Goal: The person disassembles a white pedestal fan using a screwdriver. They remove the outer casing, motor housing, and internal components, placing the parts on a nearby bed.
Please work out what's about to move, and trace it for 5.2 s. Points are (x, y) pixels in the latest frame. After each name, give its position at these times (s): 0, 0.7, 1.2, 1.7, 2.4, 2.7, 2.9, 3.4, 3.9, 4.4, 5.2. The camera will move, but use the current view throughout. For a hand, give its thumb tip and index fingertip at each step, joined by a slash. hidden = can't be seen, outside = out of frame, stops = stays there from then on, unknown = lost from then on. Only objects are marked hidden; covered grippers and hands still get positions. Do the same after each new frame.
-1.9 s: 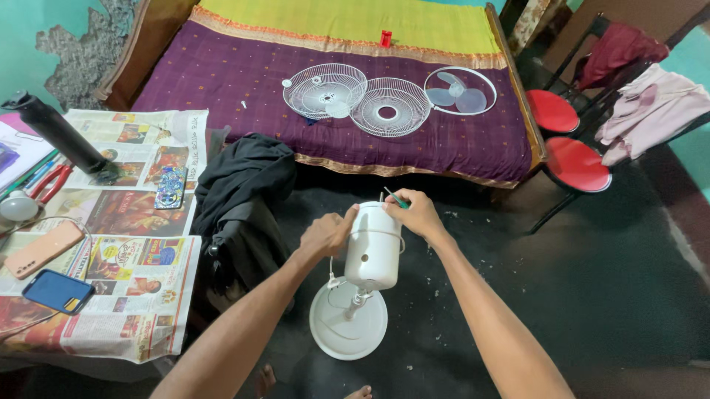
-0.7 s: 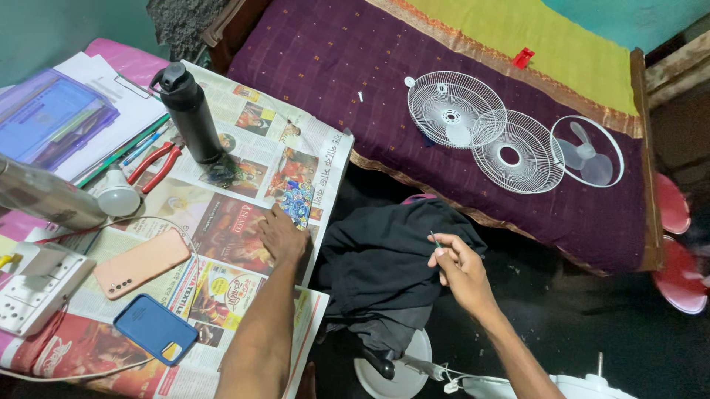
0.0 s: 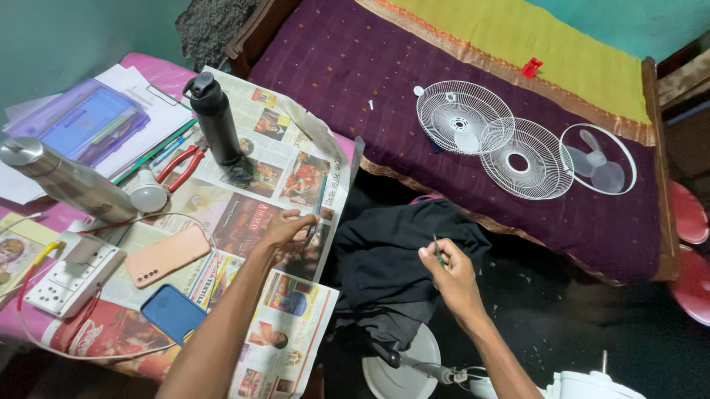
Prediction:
green-handled screwdriver: (438, 253) outside hidden hidden hidden hidden hidden (494, 245) (410, 214) (429, 237) (432, 280)
phone in blue patterned case: (317, 208) outside outside outside outside outside (420, 396) (344, 263) (260, 192) (259, 202) (195, 253)
left hand: (315, 221)/(298, 216) outside outside outside outside outside outside (334, 288)/(327, 262) (278, 198)/(252, 181) (273, 215)/(249, 196) (217, 267)/(179, 249)
right hand: (424, 254)/(428, 260) outside outside outside outside outside outside (486, 241)/(443, 235) (385, 206)/(385, 215) (406, 234)/(408, 246) (410, 280)/(407, 288)

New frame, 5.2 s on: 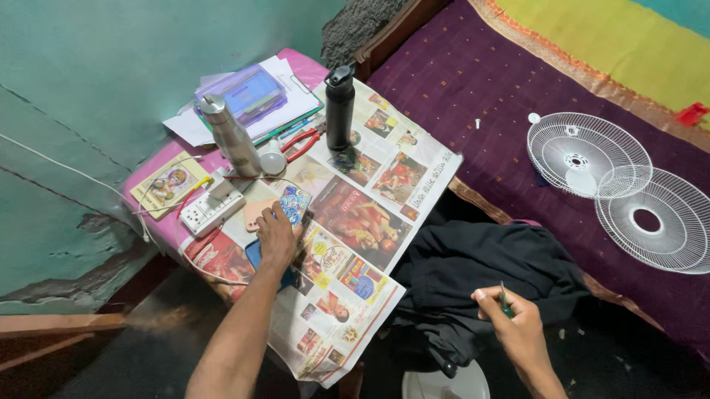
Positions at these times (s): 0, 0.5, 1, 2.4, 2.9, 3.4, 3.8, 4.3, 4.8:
green-handled screwdriver: (505, 303) (481, 301) (466, 289) outside outside outside outside outside outside
phone in blue patterned case: (287, 212) (256, 224) (260, 260) (288, 269) stops
left hand: (301, 229)/(277, 204) (268, 239)/(248, 215) (267, 279)/(253, 247) outside outside outside outside outside outside
right hand: (481, 295)/(474, 303) (459, 294)/(454, 299) (444, 287)/(439, 292) outside outside outside outside outside outside

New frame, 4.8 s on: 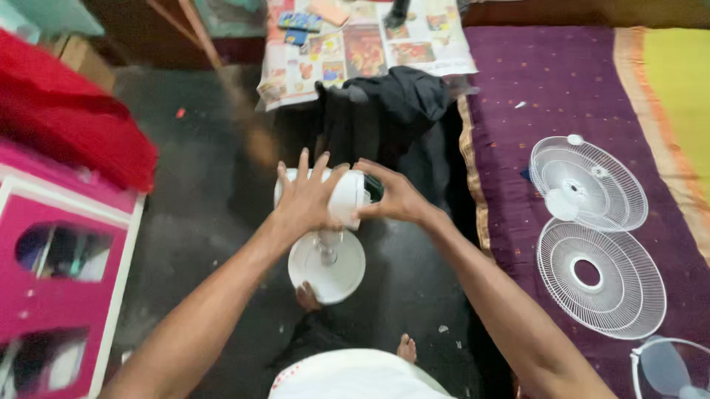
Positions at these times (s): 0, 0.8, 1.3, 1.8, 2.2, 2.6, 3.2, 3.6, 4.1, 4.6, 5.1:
green-handled screwdriver: (373, 182) hidden hidden hidden hidden hidden (417, 215) (373, 241) (348, 258) (334, 255) (328, 235)
white cylindrical motor housing: (318, 198) (327, 196) (329, 204) (324, 205) (325, 202) (325, 205) (333, 205) (327, 202) (322, 205) (294, 213) (292, 210)
left hand: (339, 238)/(345, 170) (328, 227)/(333, 165) (327, 233)/(332, 170) (327, 235)/(327, 168) (323, 232)/(329, 169) (324, 234)/(329, 169) (333, 236)/(337, 169) (340, 231)/(347, 170) (343, 228)/(348, 167) (338, 234)/(348, 175) (344, 232)/(352, 176)
right hand: (356, 226)/(358, 171) (354, 223)/(358, 165) (358, 244)/(363, 165) (346, 240)/(358, 163) (353, 234)/(356, 167) (354, 234)/(355, 166) (416, 200)/(400, 192) (373, 243)/(361, 236) (350, 242)/(344, 242) (338, 242)/(337, 239) (343, 223)/(335, 221)

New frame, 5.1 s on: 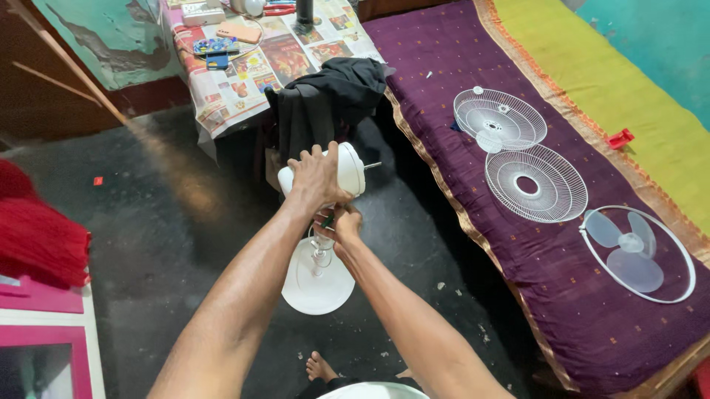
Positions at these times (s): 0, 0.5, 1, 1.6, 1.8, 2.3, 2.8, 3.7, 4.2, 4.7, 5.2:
green-handled screwdriver: (328, 219) hidden hidden (356, 212) (362, 211) (379, 219) (369, 194) (377, 197) (366, 150) (343, 147) (369, 149)
left hand: (348, 201)/(332, 151) (349, 204)/(333, 148) (349, 205)/(332, 149) (347, 205)/(331, 148) (345, 208)/(332, 148) (343, 208)/(331, 148) (343, 208)/(330, 153) (342, 210)/(336, 150) (331, 206)/(336, 149) (329, 199)/(328, 145) (324, 206)/(315, 152)
right hand: (337, 202)/(328, 204) (343, 201)/(335, 201) (338, 194)/(334, 195) (353, 209)/(355, 213) (360, 209)/(363, 213) (364, 215)/(373, 210) (356, 198)/(360, 181) (364, 200)/(365, 183) (354, 171)/(346, 141) (350, 186)/(326, 147) (366, 179)/(348, 142)

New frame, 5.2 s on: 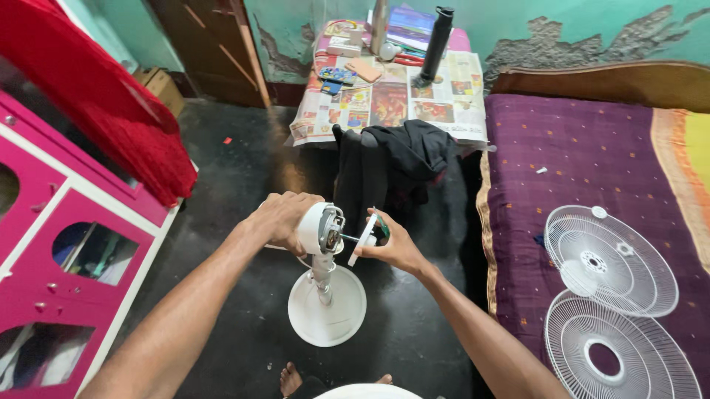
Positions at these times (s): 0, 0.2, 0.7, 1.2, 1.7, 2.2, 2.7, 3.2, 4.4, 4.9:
green-handled screwdriver: (383, 227) (393, 233) (430, 264) (425, 278) (531, 261) (627, 319) (644, 275) (617, 260) (679, 253) (515, 306)
round white motor front cover: (364, 238) (374, 243) (402, 263) (393, 279) (472, 249) (582, 271) (605, 251) (585, 247) stops
left hand: (299, 255)/(324, 205) (299, 257)/(323, 204) (309, 265)/(338, 207) (336, 252)/(348, 202) (458, 244)/(455, 234) (576, 265)/(564, 255) (551, 216)/(547, 219) (524, 190)/(521, 194) (503, 218)/(493, 211) (295, 259)/(285, 247)
right hand: (358, 253)/(371, 210) (366, 258)/(382, 212) (393, 277)/(426, 233) (389, 298)/(421, 240) (509, 269)/(496, 241) (604, 295)/(601, 296) (624, 264)/(621, 266) (601, 257)/(601, 259) (677, 233)/(657, 229) (507, 292)/(497, 288)

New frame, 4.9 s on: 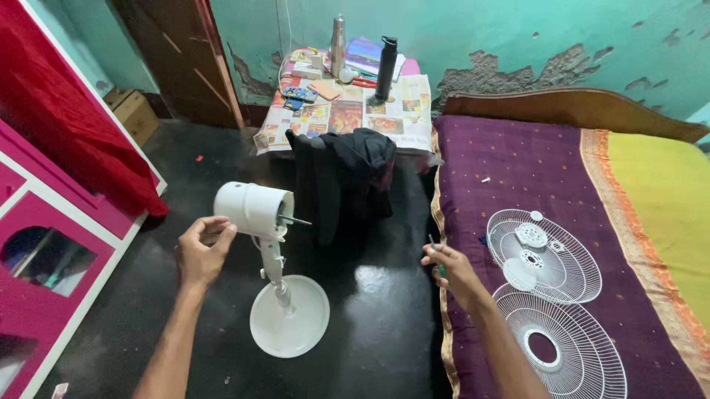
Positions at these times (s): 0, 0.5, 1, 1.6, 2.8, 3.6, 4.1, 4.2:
green-handled screwdriver: (438, 262) (314, 238) (302, 225) (301, 242) (252, 355) (292, 287) (333, 275) (331, 274)
white cylindrical motor housing: (253, 209) (253, 209) (253, 209) (253, 209) (253, 209) (257, 217) (230, 211) (209, 209)
white power cord with plug: (246, 211) (241, 212) (239, 220) (192, 234) (278, 260) (258, 280) stops
left hand: (237, 224)/(230, 217) (250, 206)/(241, 201) (244, 208)/(242, 202) (201, 225)/(196, 234) (280, 259)/(287, 254) (241, 218)/(256, 186) (211, 228)/(242, 200) (192, 224)/(224, 194)
right hand: (430, 250)/(424, 249) (308, 242)/(308, 241) (293, 228)/(295, 226) (285, 237)/(298, 237) (242, 345)/(248, 346) (286, 276)/(296, 270) (331, 260)/(334, 259) (330, 258)/(333, 256)

